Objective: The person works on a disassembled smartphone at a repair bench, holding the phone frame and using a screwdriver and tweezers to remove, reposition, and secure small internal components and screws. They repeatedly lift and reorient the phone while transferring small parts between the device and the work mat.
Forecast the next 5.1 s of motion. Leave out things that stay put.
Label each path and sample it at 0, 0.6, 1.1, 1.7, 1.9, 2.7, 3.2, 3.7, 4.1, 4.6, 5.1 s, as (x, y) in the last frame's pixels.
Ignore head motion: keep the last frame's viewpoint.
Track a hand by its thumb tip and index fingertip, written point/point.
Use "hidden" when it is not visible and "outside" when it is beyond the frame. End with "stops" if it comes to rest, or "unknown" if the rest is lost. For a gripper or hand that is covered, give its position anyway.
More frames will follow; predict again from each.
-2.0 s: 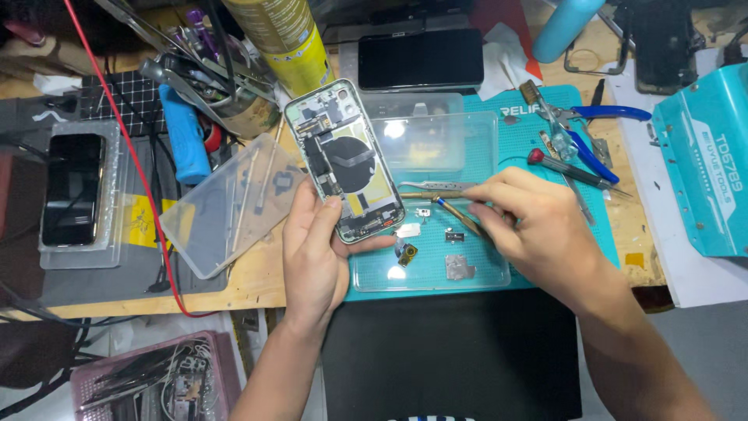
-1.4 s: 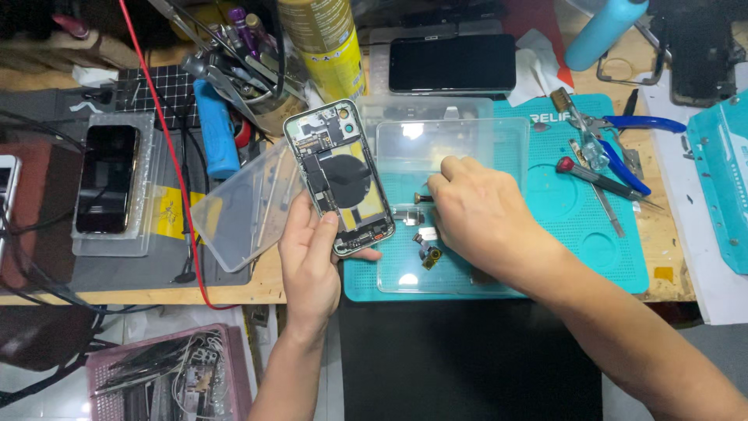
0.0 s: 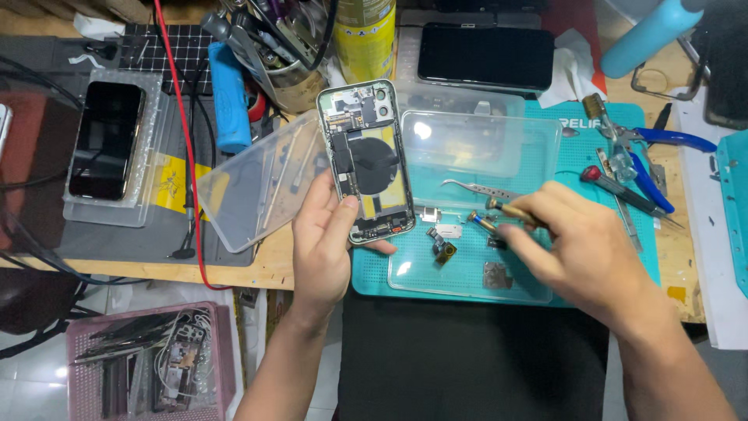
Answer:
opened smartphone frame: (366, 161) (423, 157) (391, 153) (411, 160) (410, 163) (399, 162) (436, 196) (518, 264) (505, 245) (465, 221) (451, 213)
gold screwdriver with dark cap: (522, 214) (561, 181) (486, 150) (553, 206) (536, 202) (517, 204) (618, 214) (642, 271) (640, 275) (660, 251) (622, 219)
gold screwdriver with blue band: (491, 228) (524, 182) (470, 158) (483, 191) stops
left hand: (351, 196)/(362, 159) (400, 187)/(413, 153) (375, 186)/(390, 154) (391, 191)/(406, 158) (389, 192)/(404, 158) (380, 194)/(394, 159) (407, 226)/(398, 161) (476, 297)/(481, 274) (485, 305)/(480, 262) (450, 274)/(428, 192) (441, 266)/(408, 184)
right hand: (513, 228)/(517, 214) (523, 197)/(535, 188) (469, 166)/(482, 151) (527, 212)/(519, 200) (505, 214)/(507, 193) (494, 213)/(525, 165) (573, 219)/(670, 165) (589, 275)/(637, 233) (584, 275)/(601, 254) (643, 250)/(636, 247) (589, 224)/(603, 196)

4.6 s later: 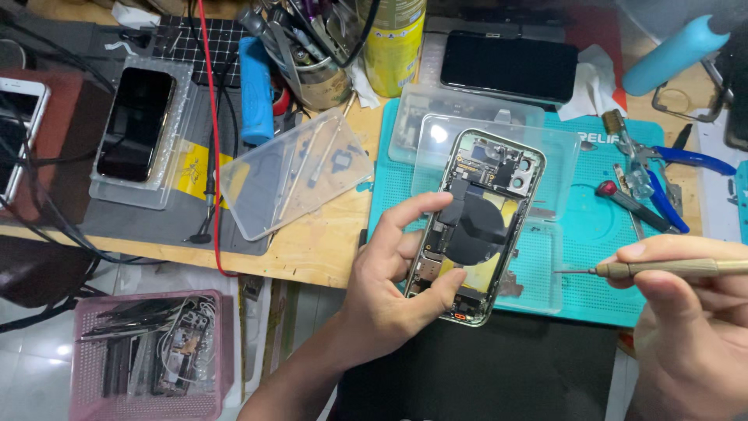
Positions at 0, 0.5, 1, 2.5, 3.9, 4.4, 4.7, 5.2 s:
opened smartphone frame: (477, 227) (463, 218) (440, 207) (423, 199) stops
gold screwdriver with dark cap: (672, 269) (636, 234) (568, 221) (584, 237) (514, 261) (537, 235) (549, 239) (600, 241)
left hand: (458, 278)/(441, 196) (449, 270)/(422, 187) (430, 255)/(402, 181) (414, 244)/(392, 177) (422, 248)/(412, 191) (416, 246)/(405, 191) (417, 247)/(408, 191) (420, 248)/(411, 195)
right hand: (654, 268)/(647, 265) (601, 238)/(617, 212) (551, 228)/(544, 224) (552, 237)/(558, 231) (505, 270)/(513, 259) (534, 246)/(519, 223) (542, 249)/(526, 227) (590, 218)/(574, 234)

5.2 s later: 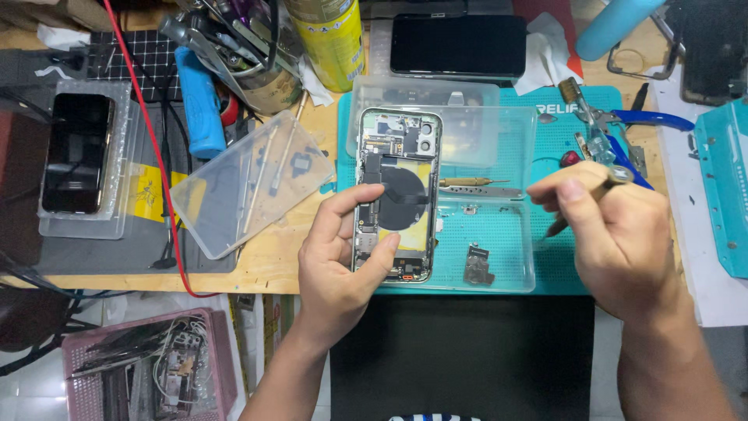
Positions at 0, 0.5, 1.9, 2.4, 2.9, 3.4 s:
opened smartphone frame: (396, 195) (435, 191) (477, 190) (476, 192) (377, 168) (381, 172)
gold screwdriver with dark cap: (573, 210) (550, 215) (563, 224) (552, 224) (550, 204) (546, 210)
left hand: (395, 241)/(380, 189) (431, 236)/(437, 200) (500, 281)/(494, 256) (499, 278)/(493, 250) (405, 227)/(398, 211) (402, 225)/(397, 208)
right hand: (560, 189)/(547, 207) (526, 211)/(520, 218) (571, 221)/(552, 225) (573, 208)/(543, 220) (516, 207)/(523, 212) (519, 206)/(506, 212)

